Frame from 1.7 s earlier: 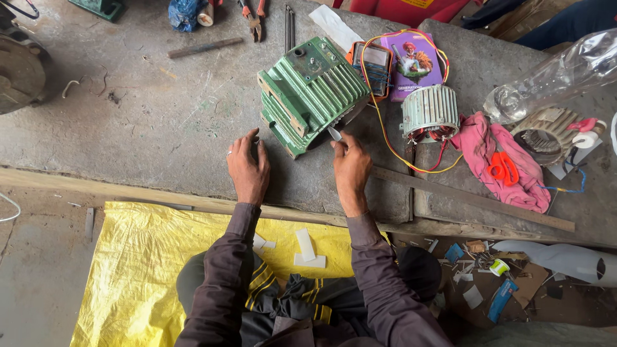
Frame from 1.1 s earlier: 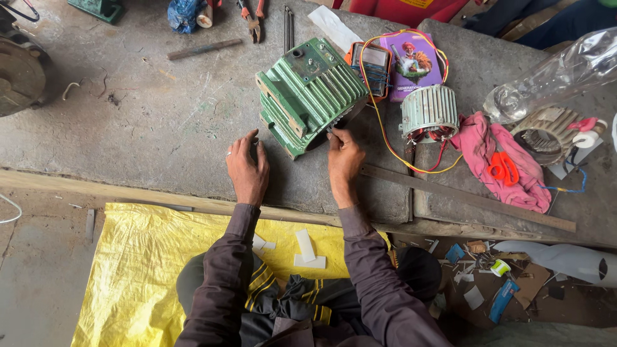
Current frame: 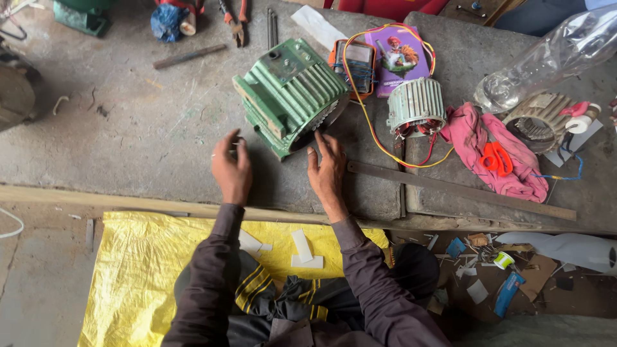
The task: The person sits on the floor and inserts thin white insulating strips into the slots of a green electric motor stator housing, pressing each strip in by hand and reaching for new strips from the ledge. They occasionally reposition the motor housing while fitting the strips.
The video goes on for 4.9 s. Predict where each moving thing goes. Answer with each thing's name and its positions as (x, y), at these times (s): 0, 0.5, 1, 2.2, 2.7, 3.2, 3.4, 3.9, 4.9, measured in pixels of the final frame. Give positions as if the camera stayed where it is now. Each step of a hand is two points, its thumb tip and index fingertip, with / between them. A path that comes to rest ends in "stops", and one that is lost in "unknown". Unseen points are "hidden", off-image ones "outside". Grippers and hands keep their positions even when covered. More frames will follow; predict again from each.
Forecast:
green motor stator housing: (290, 96) (265, 98) (253, 100) (298, 117) stops
white insulating strip: (249, 240) (249, 240) (249, 240) (249, 240) (249, 240) (263, 240) (287, 262) (303, 282) (330, 315)
left hand: (239, 140)/(236, 129) (203, 64)/(219, 70) (200, 95)/(205, 89) (159, 228)/(175, 217) (236, 270)/(245, 268) (248, 264)/(252, 257) (277, 254)/(279, 241) (298, 275)/(298, 256) (291, 284)/(294, 273)
right hand: (309, 150)/(316, 132) (283, 159)/(292, 138) (288, 163)/(292, 142) (308, 146)/(316, 126) (266, 230)/(265, 220) (272, 238)/(275, 236) (302, 257)/(299, 256) (311, 272)/(304, 263) (304, 330)/(290, 276)

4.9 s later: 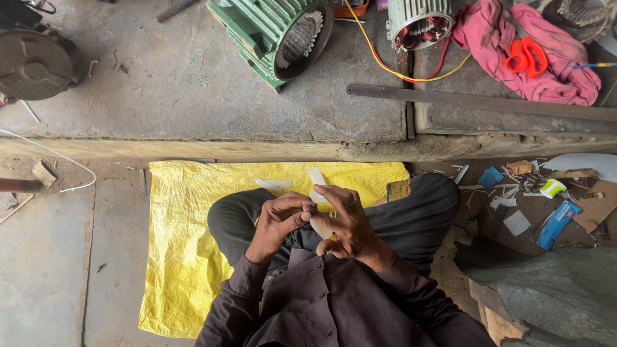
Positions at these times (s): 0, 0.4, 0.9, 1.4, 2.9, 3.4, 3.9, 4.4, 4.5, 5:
white insulating strip: (319, 222) (327, 204) (327, 196) (329, 198) (332, 188) (332, 189) (331, 191) (333, 192) (333, 188) (324, 183)
left hand: (309, 216)/(313, 207) (314, 208)/(316, 196) (318, 210)/(317, 194) (323, 206)/(323, 193) (335, 184)/(339, 175) (332, 188)/(336, 175) (335, 184)/(334, 177) (338, 185)/(334, 178) (339, 187)/(335, 176) (321, 187)/(320, 177)
right hand: (320, 253)/(306, 207) (316, 214)/(324, 189) (322, 210)/(324, 195) (330, 208)/(333, 192) (344, 187)/(347, 173) (341, 189)/(345, 175) (341, 189)/(342, 178) (338, 191)/(341, 178) (339, 191)/(342, 175) (336, 184)/(340, 173)

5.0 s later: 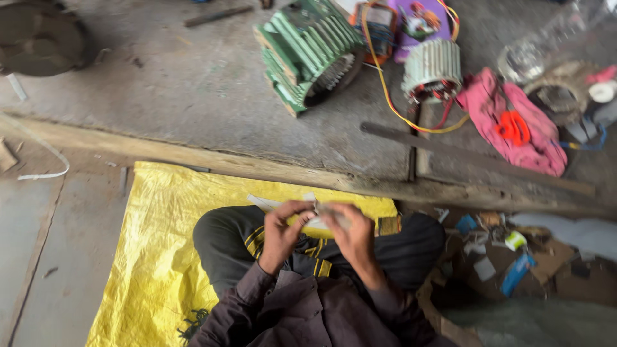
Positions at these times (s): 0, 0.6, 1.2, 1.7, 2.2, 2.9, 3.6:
white insulating strip: (326, 211) (314, 109) (310, 114) (318, 114) (324, 110) (320, 111) (328, 110)
left hand: (311, 213)/(310, 203) (251, 100)/(246, 90) (245, 108)/(242, 101) (258, 106)/(254, 98) (266, 105)/(261, 96) stops
right hand: (326, 212)/(330, 202) (307, 108)/(309, 102) (305, 110)/(307, 107) (310, 118)/(317, 106) (316, 112)/(329, 98) (319, 113)/(328, 105) (323, 118)/(332, 109)

